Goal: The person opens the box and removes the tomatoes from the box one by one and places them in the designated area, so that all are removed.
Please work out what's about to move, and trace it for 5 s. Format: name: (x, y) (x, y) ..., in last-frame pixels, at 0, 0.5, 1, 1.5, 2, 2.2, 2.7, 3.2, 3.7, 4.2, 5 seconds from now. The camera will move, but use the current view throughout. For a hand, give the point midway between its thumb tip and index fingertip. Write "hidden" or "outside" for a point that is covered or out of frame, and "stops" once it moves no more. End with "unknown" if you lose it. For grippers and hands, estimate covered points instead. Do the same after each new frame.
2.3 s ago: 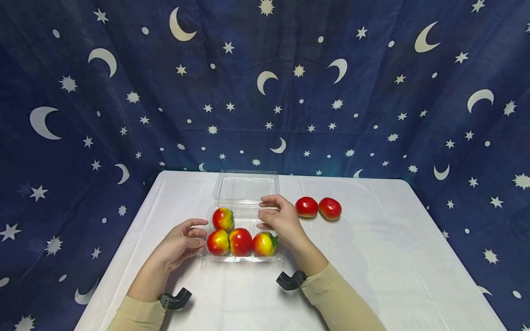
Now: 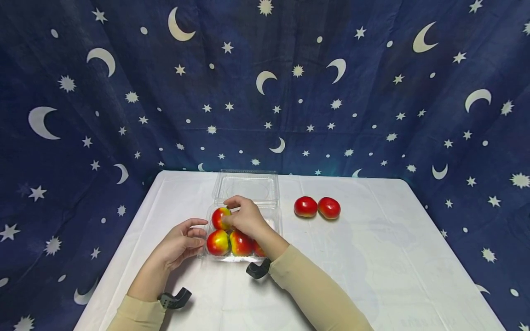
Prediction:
red and yellow tomato: (221, 219) (222, 220) (225, 219) (225, 219) (225, 218) (225, 217) (228, 214) (234, 214) (241, 213) (250, 213) (270, 210)
right hand: (222, 212) (220, 215) (225, 215) (223, 215) (224, 213) (225, 212) (231, 209) (237, 208) (246, 207) (257, 207) (278, 206)

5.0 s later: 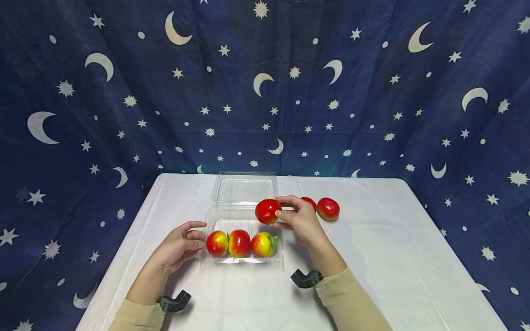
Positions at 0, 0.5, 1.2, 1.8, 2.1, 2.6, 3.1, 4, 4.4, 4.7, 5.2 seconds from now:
red and yellow tomato: (268, 211) (282, 210) (304, 210) (321, 206) (330, 205) (342, 204) (353, 203) (353, 209) (351, 210) (350, 211) (353, 214)
right hand: (276, 207) (291, 206) (314, 207) (333, 204) (342, 203) (354, 202) (366, 202) (366, 207) (364, 208) (364, 210) (368, 214)

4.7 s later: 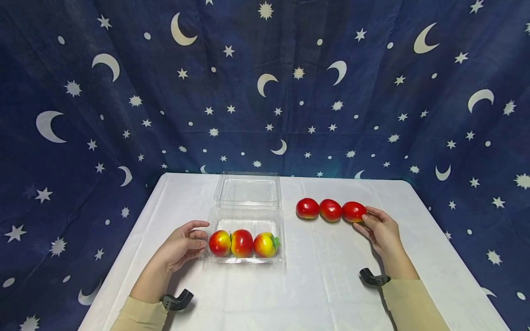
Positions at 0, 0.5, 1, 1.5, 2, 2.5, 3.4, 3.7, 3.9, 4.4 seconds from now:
right hand: (367, 212) (371, 215) (368, 213) (368, 214) (371, 215) (376, 214) (357, 213) (348, 215) (340, 218) (325, 223)

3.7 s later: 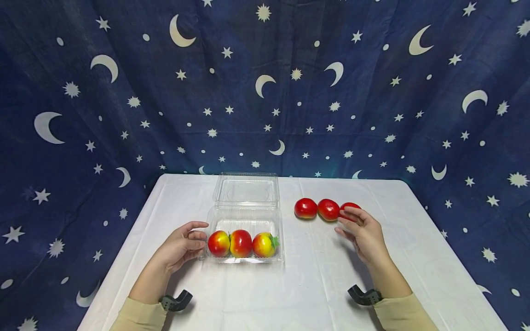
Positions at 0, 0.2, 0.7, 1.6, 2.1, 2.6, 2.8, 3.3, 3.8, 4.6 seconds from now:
right hand: (345, 215) (338, 217) (323, 222) (300, 229) (287, 230) (278, 231) (274, 232) (266, 237) (263, 239) (261, 242)

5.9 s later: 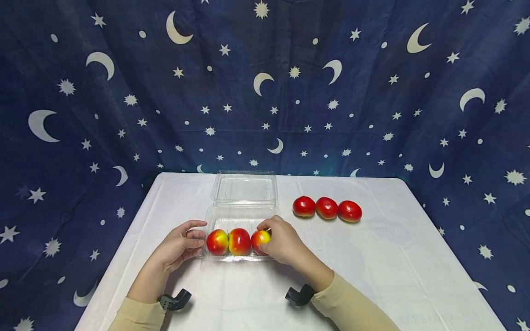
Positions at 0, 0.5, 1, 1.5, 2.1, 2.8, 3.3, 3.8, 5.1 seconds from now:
red and yellow tomato: (262, 243) (261, 243) (262, 242) (262, 239) (264, 236) (272, 232) (283, 229) (292, 227) (303, 228)
right hand: (260, 242) (260, 240) (259, 242) (261, 237) (266, 233) (278, 228) (291, 224) (300, 223) (312, 223)

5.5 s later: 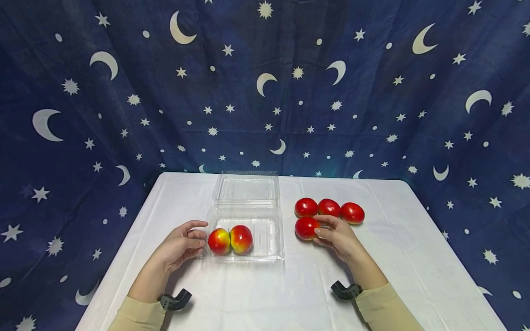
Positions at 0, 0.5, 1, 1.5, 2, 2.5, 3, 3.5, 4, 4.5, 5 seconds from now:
right hand: (316, 224) (322, 226) (321, 226) (319, 225) (321, 225) (323, 225) (327, 220) (325, 217) (315, 216) (297, 221) (279, 225)

